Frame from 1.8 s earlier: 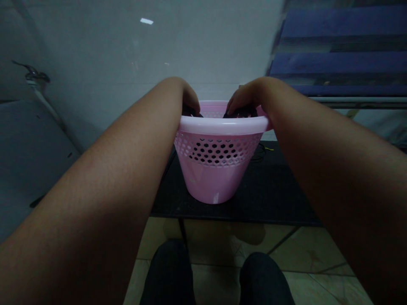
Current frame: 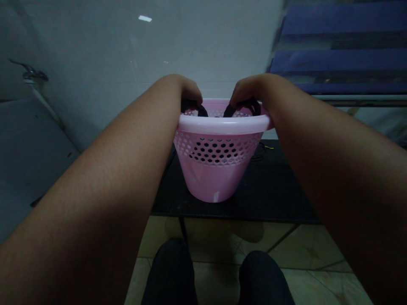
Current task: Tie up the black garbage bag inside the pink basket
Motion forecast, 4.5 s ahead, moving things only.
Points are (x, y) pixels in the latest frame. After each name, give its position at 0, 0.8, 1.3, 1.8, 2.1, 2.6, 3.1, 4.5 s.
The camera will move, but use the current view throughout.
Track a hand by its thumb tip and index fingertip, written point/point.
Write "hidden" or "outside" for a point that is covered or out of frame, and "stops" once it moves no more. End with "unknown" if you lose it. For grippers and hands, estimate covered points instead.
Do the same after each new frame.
right hand: (231, 113)/(235, 111) (229, 111)/(230, 110) (229, 111)/(232, 109) (230, 107)/(232, 106) (228, 108)/(230, 104) (227, 110)/(230, 104) (229, 107)/(231, 104) (227, 99)/(224, 96)

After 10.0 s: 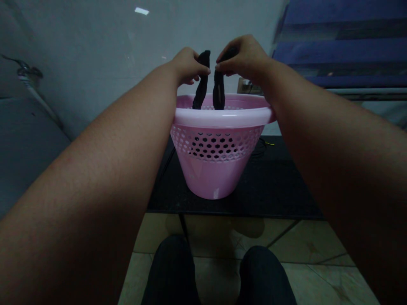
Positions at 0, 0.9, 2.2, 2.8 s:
left hand: (209, 74)/(206, 71) (206, 77)/(210, 76) (210, 76)/(213, 80) (214, 70)/(212, 79)
right hand: (216, 69)/(216, 65) (222, 64)/(214, 66) (221, 63)/(223, 74) (218, 67)/(218, 58)

